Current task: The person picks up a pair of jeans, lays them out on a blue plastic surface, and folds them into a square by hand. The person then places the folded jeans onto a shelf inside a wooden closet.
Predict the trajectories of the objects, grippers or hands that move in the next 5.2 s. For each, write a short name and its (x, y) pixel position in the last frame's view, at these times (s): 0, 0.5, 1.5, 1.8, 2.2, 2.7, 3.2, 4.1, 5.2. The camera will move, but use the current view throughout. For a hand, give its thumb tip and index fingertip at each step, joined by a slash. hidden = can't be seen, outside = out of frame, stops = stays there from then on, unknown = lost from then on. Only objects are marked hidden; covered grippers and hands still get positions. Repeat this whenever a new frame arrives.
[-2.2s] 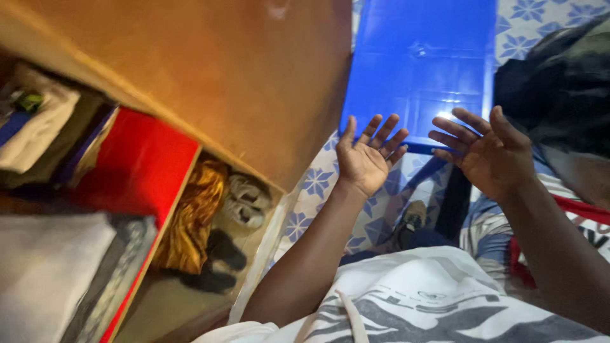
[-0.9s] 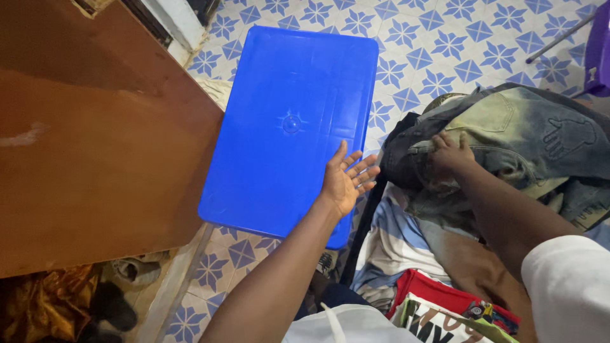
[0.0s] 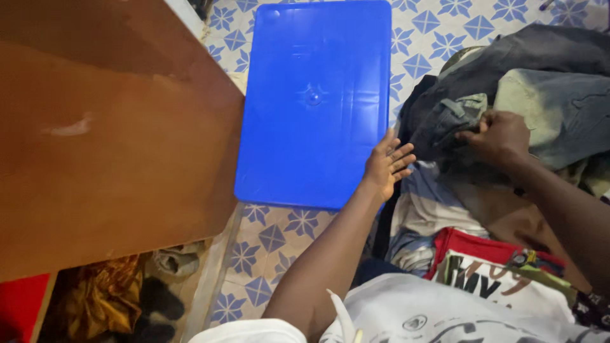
faded blue and yellow jeans with hand outlines: (534, 116) (454, 193) (179, 274) (154, 270) (130, 265) (206, 215) (235, 189) (203, 224) (156, 249)
left hand: (388, 133)/(398, 141) (376, 158)/(379, 159) (85, 253)/(93, 240) (97, 252)/(107, 247) (101, 301)/(89, 314) (233, 212)/(188, 199) (163, 236)/(173, 218) (85, 263)/(83, 257) (25, 289)/(20, 285)
right hand: (460, 135)/(490, 138) (379, 181)/(411, 192) (196, 200)/(198, 192) (150, 223)/(167, 213) (119, 202)/(132, 196) (172, 176)/(178, 174) (242, 102)/(253, 96) (249, 98)/(253, 85) (188, 104)/(196, 94)

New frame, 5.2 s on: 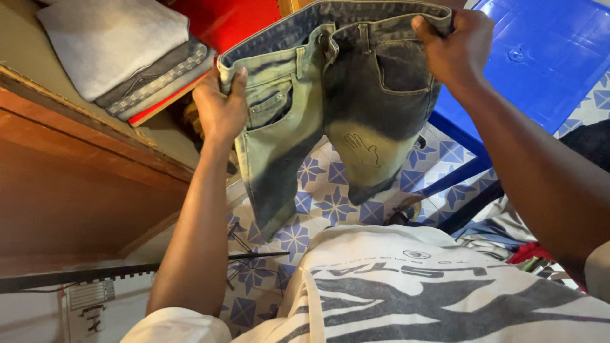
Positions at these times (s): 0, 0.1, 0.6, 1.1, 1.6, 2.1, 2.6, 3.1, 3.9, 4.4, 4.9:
faded blue and yellow jeans with hand outlines: (324, 110) (326, 104) (350, 97) (348, 111) (356, 114) (359, 102) (352, 106) (357, 123) (370, 135) (379, 134) (403, 129)
left hand: (243, 71)/(238, 67) (249, 70)/(245, 65) (305, 63)/(304, 72) (344, 53)/(343, 54) (361, 67)/(354, 46) (337, 63)/(333, 63) (299, 70)/(301, 50) (318, 102)/(301, 68) (376, 81)/(370, 58) (394, 77)/(392, 51) (389, 79)/(372, 6)
right hand: (418, 25)/(429, 21) (414, 23)/(429, 29) (373, 27)/(393, 52) (359, 35)/(380, 61) (362, 31)/(374, 56) (390, 44)/(397, 36) (383, 54)/(388, 37) (370, 82)/(377, 74) (410, 172)/(417, 165) (410, 157)/(423, 141) (438, 115)/(443, 109)

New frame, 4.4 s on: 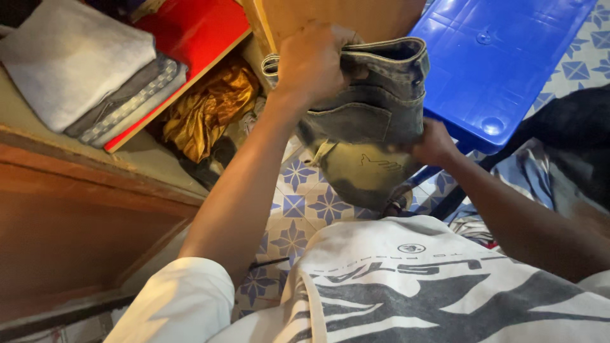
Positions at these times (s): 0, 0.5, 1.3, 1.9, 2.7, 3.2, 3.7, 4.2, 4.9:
faded blue and yellow jeans with hand outlines: (360, 129) (382, 121) (466, 96) (488, 84) (508, 67) (455, 87) (438, 92) (443, 88) (447, 84)
left hand: (366, 72)/(360, 46) (362, 74)/(336, 3) (403, 94)/(407, 73) (420, 107)/(428, 88) (495, 1)/outside (465, 16)/outside (395, 89)/(377, 88) (389, 105)/(382, 96) (404, 80)/(391, 76)
right hand: (394, 148)/(405, 130) (415, 104)/(419, 98) (537, 58)/(534, 36) (565, 43)/(558, 26) outside outside (478, 109)/(502, 111) (461, 129)/(478, 129) (487, 104)/(495, 109)

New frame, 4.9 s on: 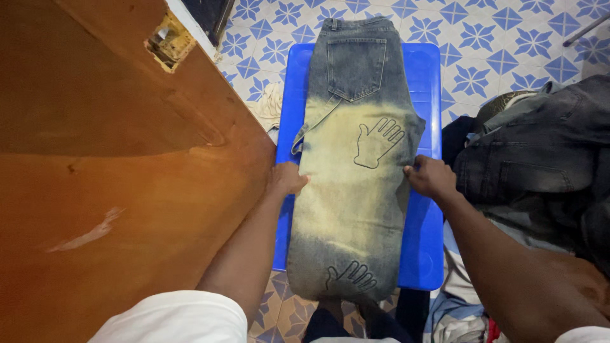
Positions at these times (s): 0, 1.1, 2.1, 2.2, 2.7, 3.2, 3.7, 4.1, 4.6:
faded blue and yellow jeans with hand outlines: (355, 162) (354, 162) (345, 174) (346, 181) (350, 180) (331, 177) (332, 180) stops
left hand: (308, 179)/(296, 175) (311, 174)/(299, 166) (301, 245)/(290, 236) (299, 240)/(288, 232) (297, 248)/(287, 238) (280, 260)/(267, 255) (294, 271)/(286, 265) (290, 263)/(284, 262) (293, 256)/(287, 249)
right hand: (405, 169)/(417, 165) (404, 169)/(413, 165) (391, 221)/(397, 209) (390, 219)/(397, 210) (388, 235)/(399, 230) (357, 266)/(375, 254) (379, 259)/(393, 251) (374, 266)/(392, 262) (382, 254)/(394, 254)

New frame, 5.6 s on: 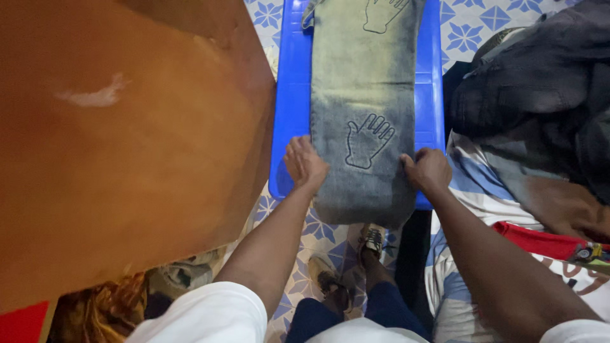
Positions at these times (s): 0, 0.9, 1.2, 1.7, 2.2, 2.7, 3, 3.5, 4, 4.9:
faded blue and yellow jeans with hand outlines: (364, 91) (346, 96) (340, 97) (339, 91) (342, 94) (348, 93) (354, 89) (350, 99) (357, 105) (361, 146)
left hand: (317, 154)/(308, 136) (394, 89)/(369, 60) (387, 94)/(362, 62) (367, 109)/(343, 81) (365, 118)/(343, 88) (357, 124)/(331, 96) (355, 131)/(328, 103) (353, 136)/(326, 108) (350, 157)/(336, 121) (316, 227)/(303, 223)
right hand: (403, 157)/(417, 157) (396, 11)/(397, 20) outside/(392, 3) outside/(402, 10) (394, 4)/(410, 11) (403, 6)/(410, 4) (372, 12)/outside (375, 46)/(393, 15) (349, 151)/(356, 123) (386, 239)/(403, 239)

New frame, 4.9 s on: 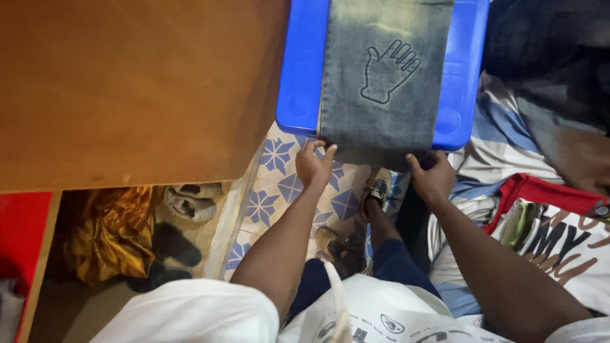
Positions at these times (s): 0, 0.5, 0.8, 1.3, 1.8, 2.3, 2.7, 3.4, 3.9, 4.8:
faded blue and yellow jeans with hand outlines: (386, 52) (383, 60) (378, 54) (382, 61) (393, 53) (384, 27) (383, 24) (383, 22) (371, 24) (378, 29)
left hand: (334, 148)/(321, 146) (328, 146)/(315, 149) (329, 141)/(316, 142) (335, 163)/(331, 161) (343, 172)/(340, 138) (338, 98)/(334, 93) (343, 102)/(319, 89) (335, 100)/(316, 102) (356, 110)/(348, 97) (340, 100)/(315, 68)
right hand: (409, 155)/(428, 157) (408, 158)/(421, 167) (395, 156)/(419, 154) (407, 160)/(403, 160) (413, 184)/(423, 155) (432, 110)/(431, 100) (419, 105)/(423, 106) (420, 95)/(432, 104) (366, 110)/(384, 90) (397, 103)/(435, 71)

